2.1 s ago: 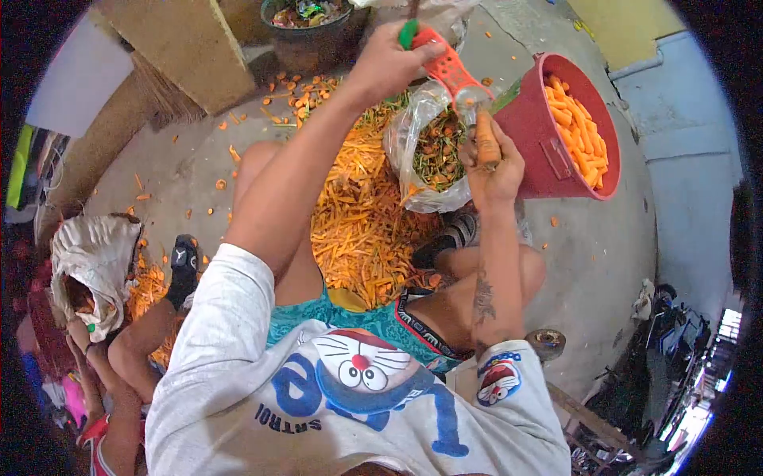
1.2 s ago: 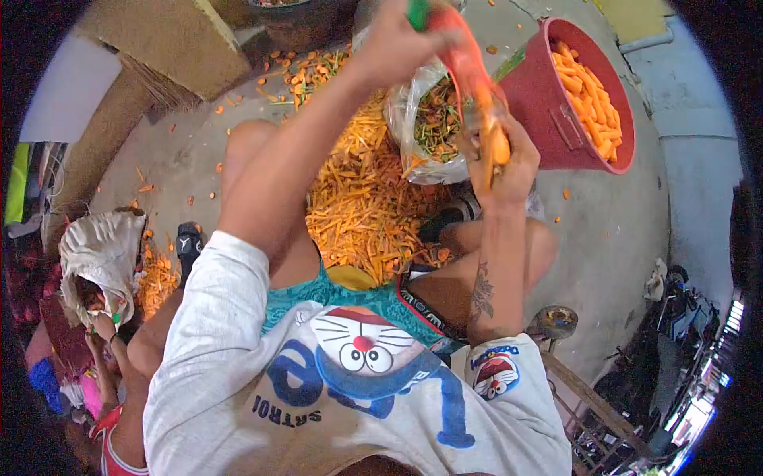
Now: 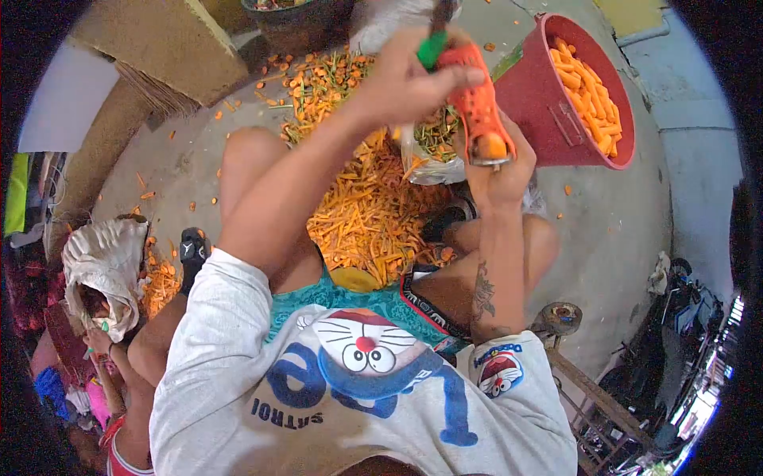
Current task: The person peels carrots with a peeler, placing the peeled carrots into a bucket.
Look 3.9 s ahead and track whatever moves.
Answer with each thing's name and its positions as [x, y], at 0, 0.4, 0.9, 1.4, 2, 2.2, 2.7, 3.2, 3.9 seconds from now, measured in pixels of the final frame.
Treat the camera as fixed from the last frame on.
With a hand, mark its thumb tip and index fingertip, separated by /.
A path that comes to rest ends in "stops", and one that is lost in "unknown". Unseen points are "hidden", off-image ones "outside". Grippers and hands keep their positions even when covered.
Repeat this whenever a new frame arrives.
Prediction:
orange-red peeler: [477, 105] [461, 66] [445, 54] [458, 68] [409, 136] [413, 130] [388, 146] [368, 108] [336, 89]
green-handled knife: [435, 40] [410, 23] [390, 18] [402, 27] [443, 82] [450, 79] [440, 92] [391, 45] [358, 26]
small carrot: [490, 143] [491, 139] [490, 124] [490, 138] [487, 122] [508, 117] [493, 127] hidden hidden
left hand: [458, 46]/[449, 39] [463, 44]/[451, 38] [445, 35]/[436, 34] [445, 41]/[439, 37] [419, 100]/[414, 86] [426, 94]/[426, 78] [408, 106]/[402, 98] [374, 64]/[369, 54] [340, 46]/[339, 35]
right hand: [510, 112]/[482, 93] [510, 117]/[487, 96] [505, 111]/[468, 86] [510, 120]/[486, 101] [504, 109]/[480, 91] [522, 107]/[501, 100] [492, 117]/[482, 119] [480, 72]/[474, 75] [458, 73]/[466, 66]

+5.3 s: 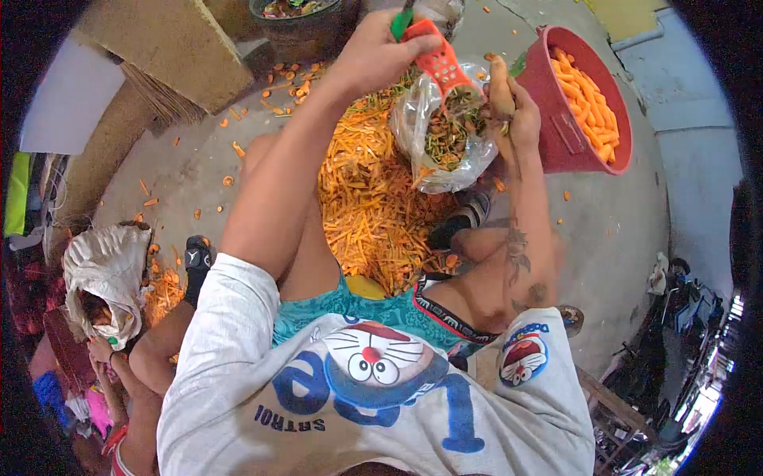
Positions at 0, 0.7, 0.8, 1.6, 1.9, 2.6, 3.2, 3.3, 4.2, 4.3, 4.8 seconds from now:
orange-red peeler: [441, 65] [506, 115] [452, 49] [486, 100] [454, 61] [457, 59] [464, 71] [455, 62] [494, 117] [465, 70] [411, 154]
green-handled knife: [404, 19] [465, 54] [397, 23] [438, 54] [405, 33] [401, 30] [408, 35] [401, 31] [445, 70] [406, 36] [456, 107]
carrot with short stem: [501, 88] [518, 148] [517, 138] [516, 142] [514, 134] [509, 135] [510, 142] [515, 135] [513, 151] [512, 144] [506, 150]
left hand: [441, 48]/[431, 48] [499, 75]/[489, 70] [449, 32]/[442, 32] [483, 78]/[472, 69] [451, 41]/[443, 41] [456, 44]/[449, 45] [458, 57]/[452, 53] [450, 45]/[439, 41] [483, 82]/[476, 73] [458, 51]/[450, 48] [438, 118]/[433, 107]
right hand: [512, 81]/[494, 71] [526, 127]/[500, 113] [533, 130]/[504, 116] [527, 118]/[499, 107] [531, 127]/[502, 113] [527, 126]/[497, 111] [526, 127]/[501, 115] [529, 132]/[501, 115] [531, 118]/[503, 107] [534, 132]/[499, 120] [505, 134]/[499, 130]

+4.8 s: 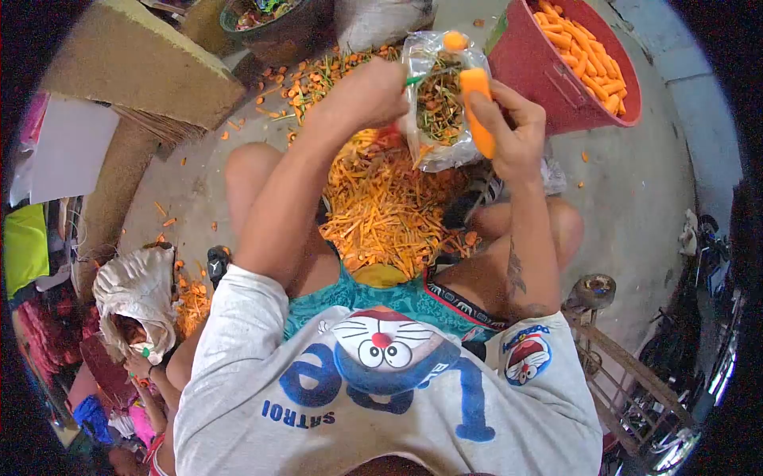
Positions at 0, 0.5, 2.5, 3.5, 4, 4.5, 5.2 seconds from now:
orange-red peeler: [385, 136] [436, 121] [372, 36] [446, 13] outside outside [467, 4]
green-handled knife: [423, 77] [445, 69] hidden hidden outside outside outside
carrot with short stem: [478, 112] [495, 85] hidden hidden hidden hidden hidden
yellow stool: [380, 276] [380, 276] [359, 259] [340, 241] stops
left hand: [405, 93]/[399, 82] [432, 84]/[426, 72] [390, 4]/[382, 2] outside outside outside outside
right hand: [470, 94]/[468, 92] [492, 77]/[482, 84] [345, 259]/[350, 263] [398, 158]/[401, 166] [450, 71]/[453, 71] [451, 64]/[458, 71] [517, 45]/[500, 37]

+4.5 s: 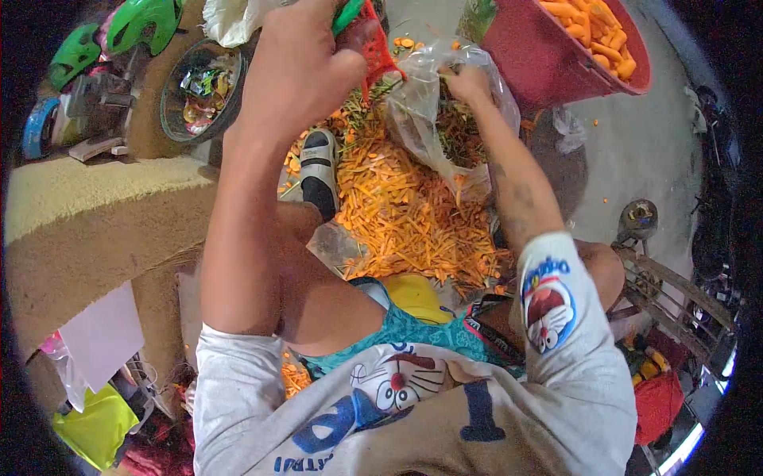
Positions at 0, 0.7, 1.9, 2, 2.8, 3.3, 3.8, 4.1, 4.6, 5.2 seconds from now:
orange-red peeler: [377, 52] [537, 85] [584, 199] [555, 117] [513, 61] [573, 154] [576, 148] [590, 210] [545, 88] [588, 219]
green-handled knife: [348, 14] [453, 15] [548, 109] [478, 57] [442, 107] [513, 89] [506, 83] [545, 131] [542, 142] [537, 155]
large carrot with long stem: hidden [564, 147] [588, 209] [585, 199] [583, 190] [597, 191] [591, 207] [592, 212] [588, 190] [600, 195]
left hand: [364, 25]/[363, 0] [521, 54]/[501, 59] [586, 140]/[564, 116] [544, 78]/[519, 66] [501, 35]/[482, 34] [568, 124]/[546, 106] [567, 112]/[546, 95] [581, 136]/[560, 118] [526, 61]/[506, 59] [587, 168]/[571, 141]
right hand: [450, 74]/[458, 77] [583, 108]/[551, 87] [609, 174]/[573, 142] [609, 173]/[571, 148] [607, 175]/[573, 153] [612, 170]/[577, 156] [611, 174]/[575, 153] [608, 172]/[573, 149] [617, 181]/[580, 147] [620, 170]/[583, 139]

